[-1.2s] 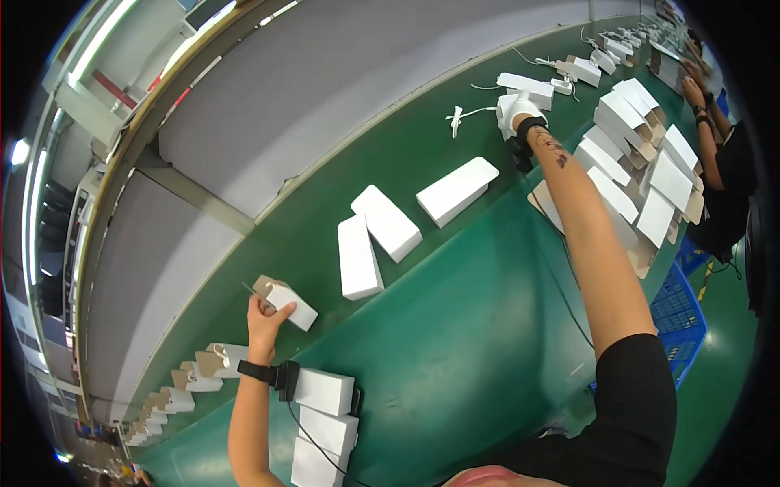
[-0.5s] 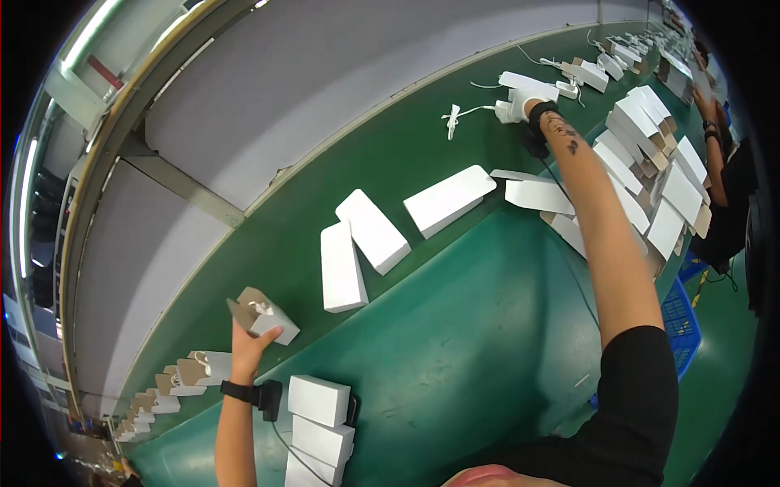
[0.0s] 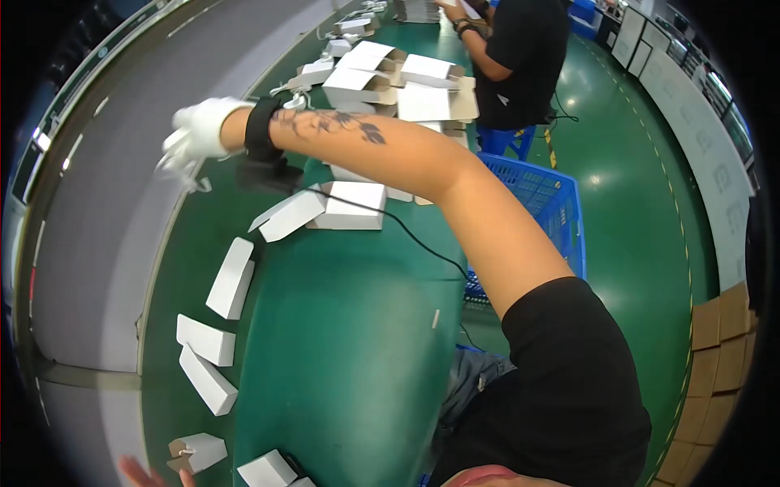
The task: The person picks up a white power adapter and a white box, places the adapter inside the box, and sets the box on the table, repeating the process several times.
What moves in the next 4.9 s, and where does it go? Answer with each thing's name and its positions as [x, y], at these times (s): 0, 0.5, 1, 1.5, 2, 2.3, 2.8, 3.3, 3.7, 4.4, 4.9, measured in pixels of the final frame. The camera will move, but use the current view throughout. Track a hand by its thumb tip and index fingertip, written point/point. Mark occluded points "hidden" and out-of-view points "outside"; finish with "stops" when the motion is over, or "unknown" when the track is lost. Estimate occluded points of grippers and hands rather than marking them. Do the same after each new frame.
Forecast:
white power adapter with cable: [180, 152] [334, 381] [303, 391] [311, 379] [323, 383] [344, 350] [283, 357] hidden hidden hidden hidden
white cardboard box: [208, 380] [208, 380] [208, 380] [212, 371] [287, 395] [328, 357] [276, 359] [203, 404] [199, 418] stops
white power adapter with cable: [301, 109] [301, 109] [301, 109] [301, 109] [301, 109] [301, 109] [301, 109] [325, 105] [259, 77] [295, 322] [262, 292]
left hand: [188, 469]/[139, 448] [221, 392]/[248, 394] [238, 380]/[260, 349] [223, 375]/[205, 376] [313, 411]/[274, 362] [359, 381]/[319, 334] [302, 369]/[257, 342] [219, 412]/[192, 404] [232, 412]/[193, 398] [213, 370]/[215, 352] [207, 331]/[207, 328]
right hand: [182, 171]/[194, 143] [353, 411]/[319, 378] [303, 394]/[285, 376] [321, 364]/[296, 385] [326, 364]/[312, 383] [352, 352]/[334, 342] [298, 290]/[272, 283] [305, 107]/[306, 94] [259, 89]/[267, 76] [304, 371]/[286, 359] [274, 316]/[265, 301]

